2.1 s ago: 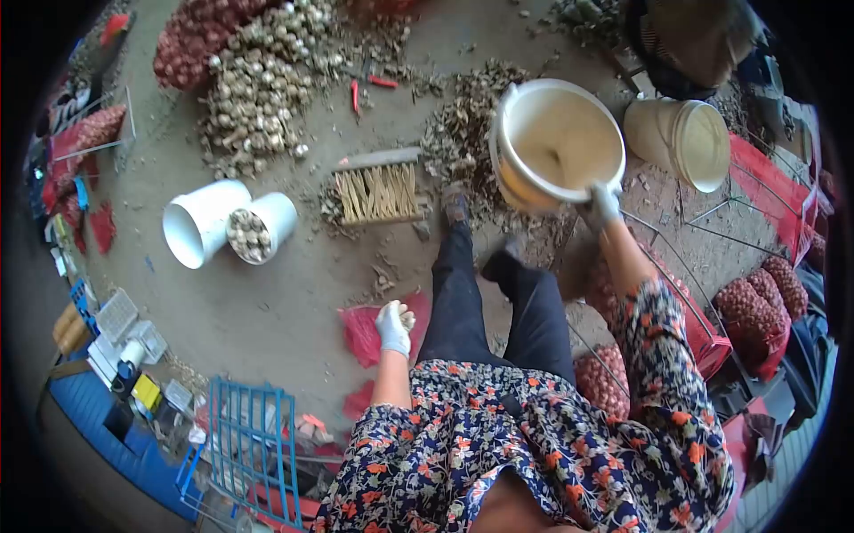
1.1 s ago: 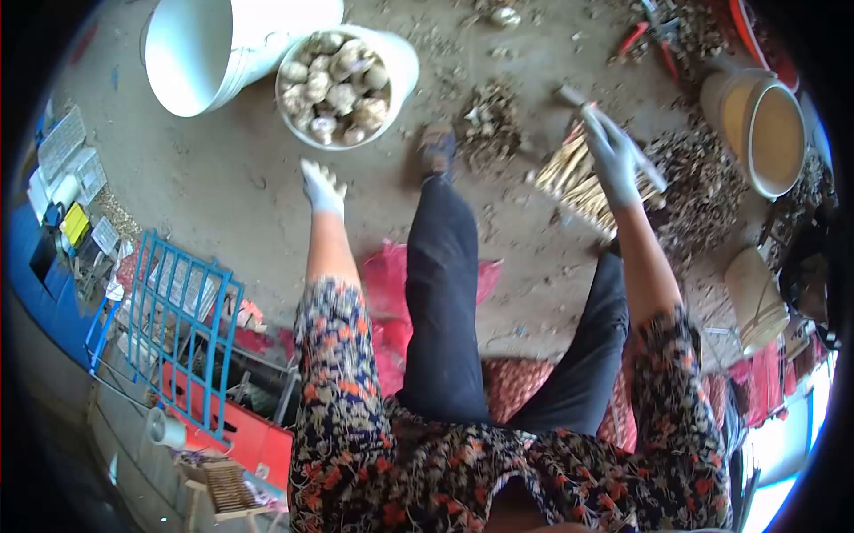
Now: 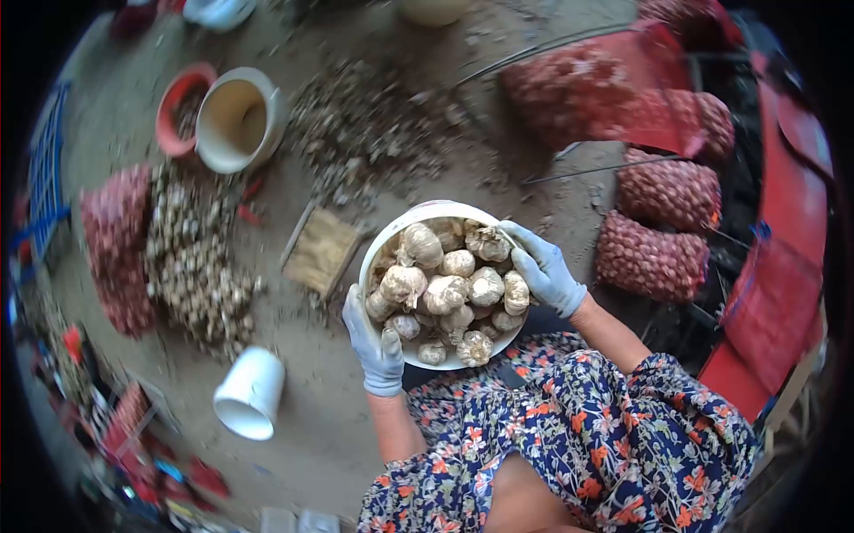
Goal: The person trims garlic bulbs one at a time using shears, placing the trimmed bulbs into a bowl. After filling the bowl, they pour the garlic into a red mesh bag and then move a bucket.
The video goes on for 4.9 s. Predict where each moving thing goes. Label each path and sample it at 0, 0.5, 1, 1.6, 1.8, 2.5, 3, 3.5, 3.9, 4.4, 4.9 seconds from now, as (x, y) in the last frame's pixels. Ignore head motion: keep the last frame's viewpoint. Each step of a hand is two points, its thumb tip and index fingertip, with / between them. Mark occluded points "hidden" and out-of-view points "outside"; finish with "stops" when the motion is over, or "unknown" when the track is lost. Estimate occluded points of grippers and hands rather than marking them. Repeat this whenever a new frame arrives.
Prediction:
small white bucket: (444, 284) (655, 205) (655, 244) (670, 259) (674, 260) (689, 260) (686, 262) (631, 241) (648, 140) (417, 61) (307, 249)
batch of trimmed garlic bulbs: (447, 289) (689, 178) (697, 157) (696, 157) (685, 133) (671, 107) (663, 84) hidden hidden hidden hidden
left hand: (389, 338)/(352, 290) (673, 82)/(656, 95) (682, 88)/(681, 127) (678, 102)/(656, 147) (675, 102)/(650, 147) (681, 122)/(670, 163) (684, 144)/(672, 179) (578, 151)/(567, 166) (512, 230)/(492, 232) (539, 268)/(538, 271) (375, 272)/(383, 268)
right hand: (511, 256)/(500, 230) (737, 193)/(724, 181) (737, 197)/(736, 211) (734, 203)/(743, 212) (735, 198)/(743, 206) (739, 198)/(739, 208) (741, 211)/(728, 222) (644, 157)/(648, 168) (605, 72)/(614, 74) (438, 10)/(433, 1) (295, 215)/(299, 206)

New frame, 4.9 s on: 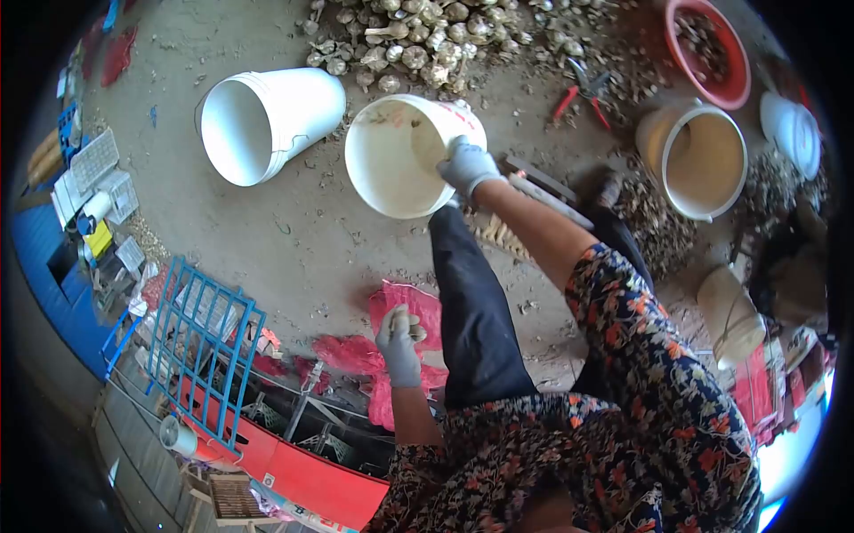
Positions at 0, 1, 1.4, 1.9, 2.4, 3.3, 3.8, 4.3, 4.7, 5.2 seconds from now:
small white bucket: (411, 153) (379, 144) (379, 144) (379, 144) (311, 129) (309, 120) stops
large white bucket: (267, 124) (206, 136) (237, 78) (246, 52) stops
woven folding stool: (514, 220) (514, 220) (514, 220) (523, 201) (497, 233) (510, 218) stops
red-handled shears: (583, 93) (583, 93) (583, 93) (583, 93) (583, 93) (583, 116) stops
small garlic bulbs: hidden hidden hidden hidden hidden (576, 44) (576, 44) (574, 41) (607, 86) hidden
left hand: (401, 312)/(407, 308) (216, 190)/(220, 182) (232, 107)/(241, 101) (337, 176)/(336, 186) (297, 176)/(302, 178) (436, 131)/(433, 120) (476, 98)/(471, 87) (544, 44)/(534, 29) (551, 50)/(565, 42) (513, 81)/(514, 58)
right hand: (445, 165)/(459, 153) (230, 138)/(251, 115) (257, 26)/(266, 28) (543, 220)/(548, 200) (501, 251)/(507, 248) (564, 125)/(598, 124) (511, 62)/(520, 45) (579, 56)/(588, 41) (615, 73)/(610, 75) (715, 72)/(707, 67)

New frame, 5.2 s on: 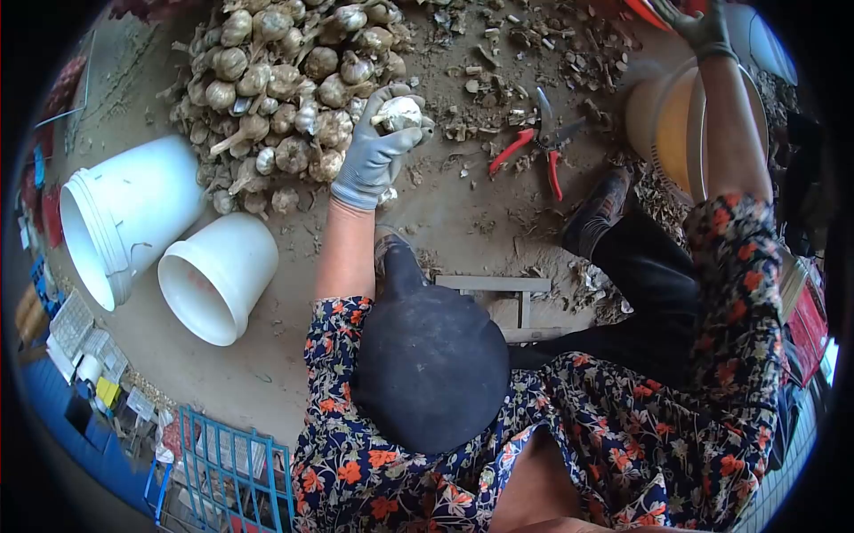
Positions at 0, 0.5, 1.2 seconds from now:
red-handled shears: (540, 141) (534, 143) (373, 252)
white garlic bulb: (398, 115) (364, 210) (321, 238)
left hand: (417, 131)/(406, 93) (383, 209)/(370, 199) (339, 242)/(324, 232)
right hand: outside (504, 149)/(564, 147) (395, 265)/(406, 239)

